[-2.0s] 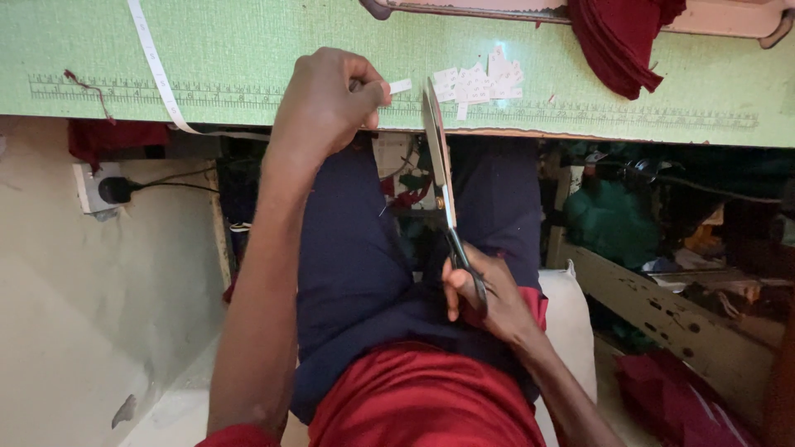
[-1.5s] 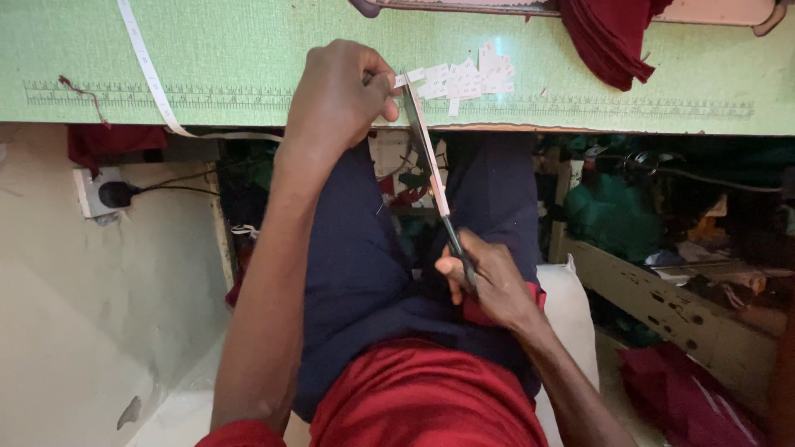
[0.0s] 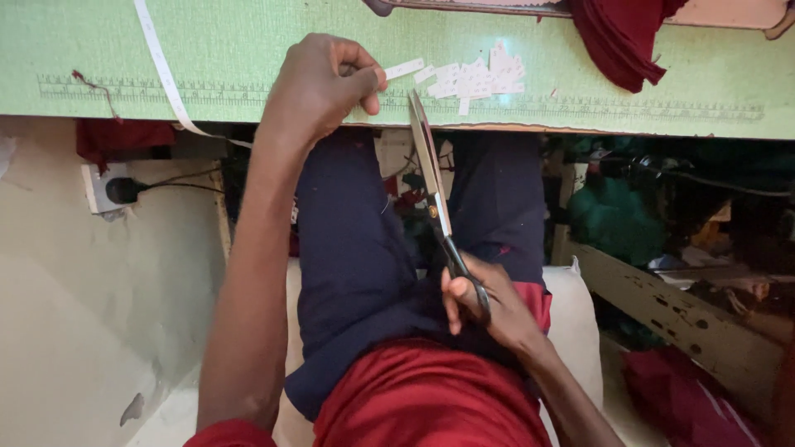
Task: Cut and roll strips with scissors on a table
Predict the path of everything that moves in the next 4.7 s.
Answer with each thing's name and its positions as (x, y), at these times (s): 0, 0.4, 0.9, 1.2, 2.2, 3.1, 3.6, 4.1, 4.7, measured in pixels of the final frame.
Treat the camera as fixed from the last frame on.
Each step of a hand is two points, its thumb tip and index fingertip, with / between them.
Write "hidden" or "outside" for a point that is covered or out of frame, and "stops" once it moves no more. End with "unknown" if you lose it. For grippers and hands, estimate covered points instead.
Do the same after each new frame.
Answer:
large black-handled scissors: (440, 214) (440, 197) (437, 203) (436, 195) (597, 56) (516, 135) (483, 202) (467, 191) (471, 193)
long white label strip: (174, 98) (173, 97) (173, 97) (172, 97) (166, 83) (155, 81) (160, 83) stops
pile of cut white labels: (482, 77) (482, 77) (482, 77) (482, 77) (482, 77) (491, 45) stops
left hand: (384, 72)/(386, 89) (382, 80)/(385, 97) (380, 70)/(389, 81) (385, 75)/(392, 82) (473, 146)/(465, 130) (369, 95)/(374, 100) (413, 78)/(418, 106) (421, 73)/(425, 89) (404, 66)/(411, 82)
right hand: (448, 278)/(445, 290) (440, 262)/(445, 273) (444, 269)/(442, 280) (436, 260)/(445, 271) (481, 147)/(508, 146) (526, 215)/(536, 225) (493, 272)/(496, 282) (465, 258)/(475, 266) (480, 258)/(473, 268)

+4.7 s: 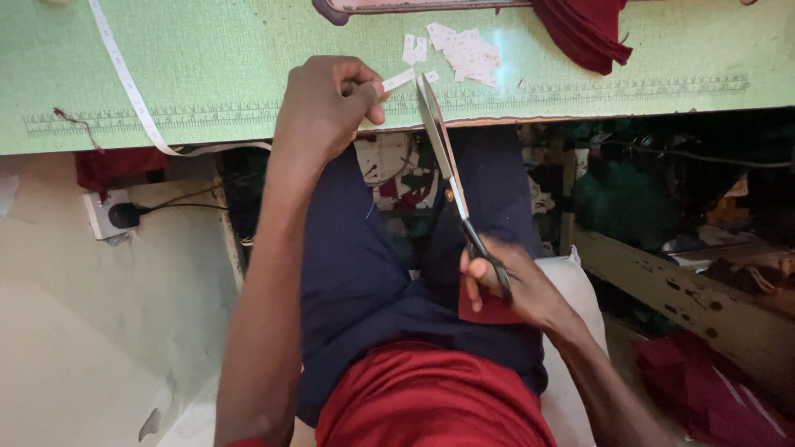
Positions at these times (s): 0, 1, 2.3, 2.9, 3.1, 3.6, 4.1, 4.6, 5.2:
large black-handled scissors: (456, 199) (447, 200) (451, 206) (445, 199) (458, 196) (532, 73) (492, 136) (436, 211) (442, 216)
long white label strip: (147, 123) (146, 120) (143, 121) (144, 129) (143, 130) (127, 127) (139, 131) stops
left hand: (377, 82)/(387, 96) (376, 75)/(384, 88) (356, 87)/(359, 74) (375, 92)/(385, 53) (381, 89)/(382, 50) (434, 156)/(427, 101) (379, 103)/(377, 125) (373, 94)/(377, 111) (363, 87)/(379, 91)
right hand: (469, 264)/(466, 274) (460, 265)/(455, 274) (464, 273)/(462, 282) (447, 265)/(461, 273) (456, 266)/(468, 274) (439, 157)/(465, 153) (454, 216)/(467, 222) (442, 275)/(446, 291) (449, 280)/(452, 292)

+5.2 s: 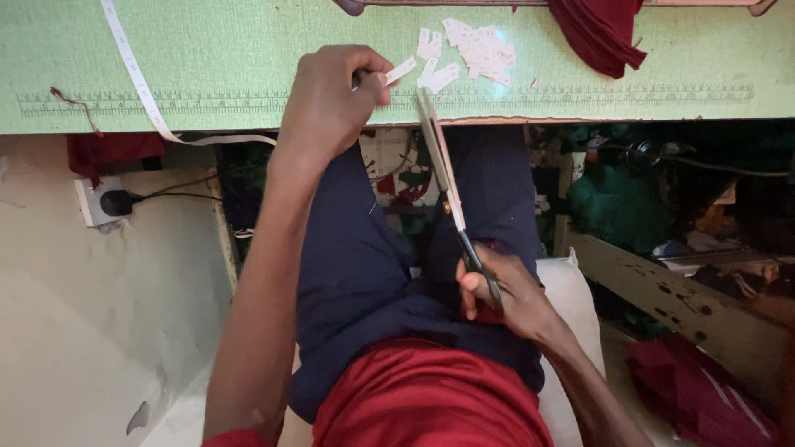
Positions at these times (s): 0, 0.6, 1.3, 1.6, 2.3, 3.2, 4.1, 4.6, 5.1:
large black-handled scissors: (453, 209) (457, 206) (457, 198) (458, 213) (449, 192) (567, 39) (437, 208) (439, 218) (441, 196)
left hand: (380, 74)/(395, 80) (379, 70)/(382, 76) (374, 68)/(377, 76) (387, 82)/(394, 94) (398, 76)/(401, 84) (445, 140)/(445, 114) (362, 90)/(366, 108) (377, 76)/(374, 93) (386, 76)/(386, 88)
right hand: (460, 273)/(460, 286) (468, 273)/(462, 281) (446, 270)/(489, 262) (466, 280)/(466, 288) (451, 259)/(464, 268) (463, 123)/(491, 124) (443, 273)/(445, 288) (452, 284)/(444, 292) (444, 262)/(453, 274)

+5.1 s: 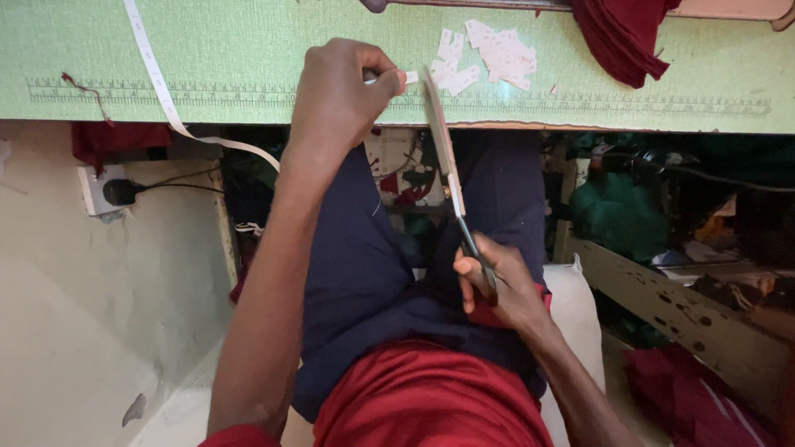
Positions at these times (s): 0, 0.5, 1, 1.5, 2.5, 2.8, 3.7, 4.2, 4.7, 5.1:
large black-handled scissors: (453, 195) (453, 202) (452, 193) (565, 126) (454, 220) (451, 198) (439, 194) (446, 202) (437, 192) (460, 200)
left hand: (405, 71)/(403, 83) (397, 65)/(405, 63) (406, 73)/(416, 15) (435, 123)/(454, 54) (368, 76)/(377, 88) (370, 80)/(377, 90) (375, 73)/(380, 86) (374, 64)/(385, 67) (389, 68)/(393, 76) (373, 69)/(390, 65)
right hand: (454, 261)/(461, 273) (457, 267)/(457, 278) (454, 260)/(462, 269) (470, 193)/(504, 180) (464, 287)/(459, 299) (451, 262)/(450, 276) (444, 256)/(444, 269) (452, 271)/(450, 277) (438, 260)/(451, 269) (456, 269)/(462, 275)

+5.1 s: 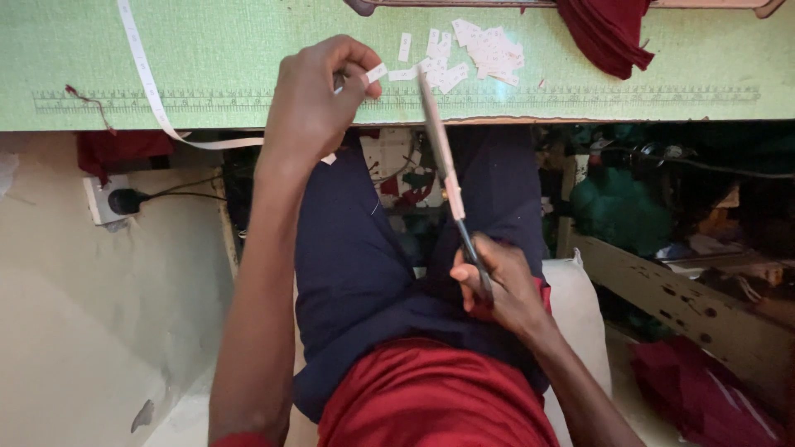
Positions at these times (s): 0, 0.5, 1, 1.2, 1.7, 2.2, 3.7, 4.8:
large black-handled scissors: (453, 199) (557, 43) (443, 213) (436, 210) (441, 206) (434, 205) (523, 63) (429, 195)
long white label strip: (158, 106) (153, 100) (175, 111) (174, 110) (176, 113) (174, 111) (163, 109) (175, 116)
left hand: (362, 73)/(378, 68) (442, 132)/(445, 123) (379, 82)/(380, 100) (377, 82)/(379, 98) (371, 80)/(382, 98) (363, 72)/(377, 61) (382, 124)/(390, 125) (361, 79)/(373, 89)
right hand: (450, 267)/(458, 273) (467, 123)/(490, 119) (447, 278)/(453, 288) (443, 275)/(444, 287) (444, 271)/(450, 283) (442, 270)/(447, 278) (454, 121)/(475, 123) (429, 262)/(439, 273)

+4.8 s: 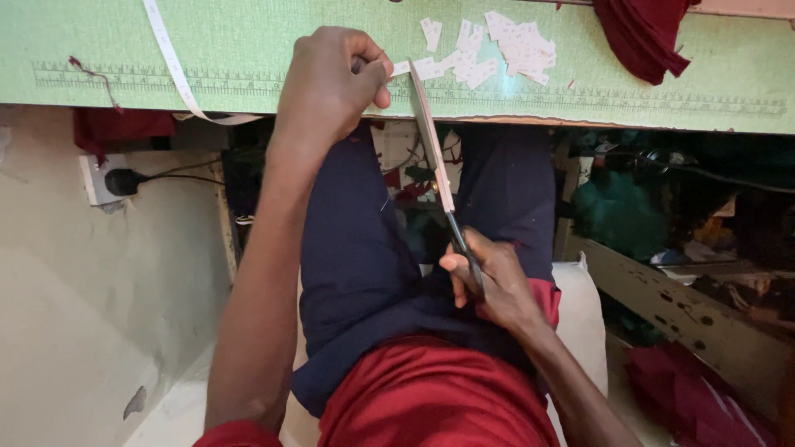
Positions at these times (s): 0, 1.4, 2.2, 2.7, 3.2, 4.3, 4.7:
large black-handled scissors: (443, 189) (447, 188) (459, 198) (454, 193) (453, 191) (455, 182) (468, 187)
long white label strip: (186, 93) (182, 87) (182, 58) (186, 62) (185, 59) (187, 66) (187, 66)
left hand: (381, 65)/(393, 76) (388, 65)/(405, 20) (355, 53)/(365, 2) (381, 54)/(361, 14) (386, 54)/outside (397, 62)/outside (392, 65)/outside
right hand: (441, 258)/(449, 268) (441, 262)/(448, 264) (448, 267)/(458, 271) (459, 264)/(464, 265) (458, 260)/(465, 266) (456, 246)/(464, 254) (465, 254)/(469, 262)

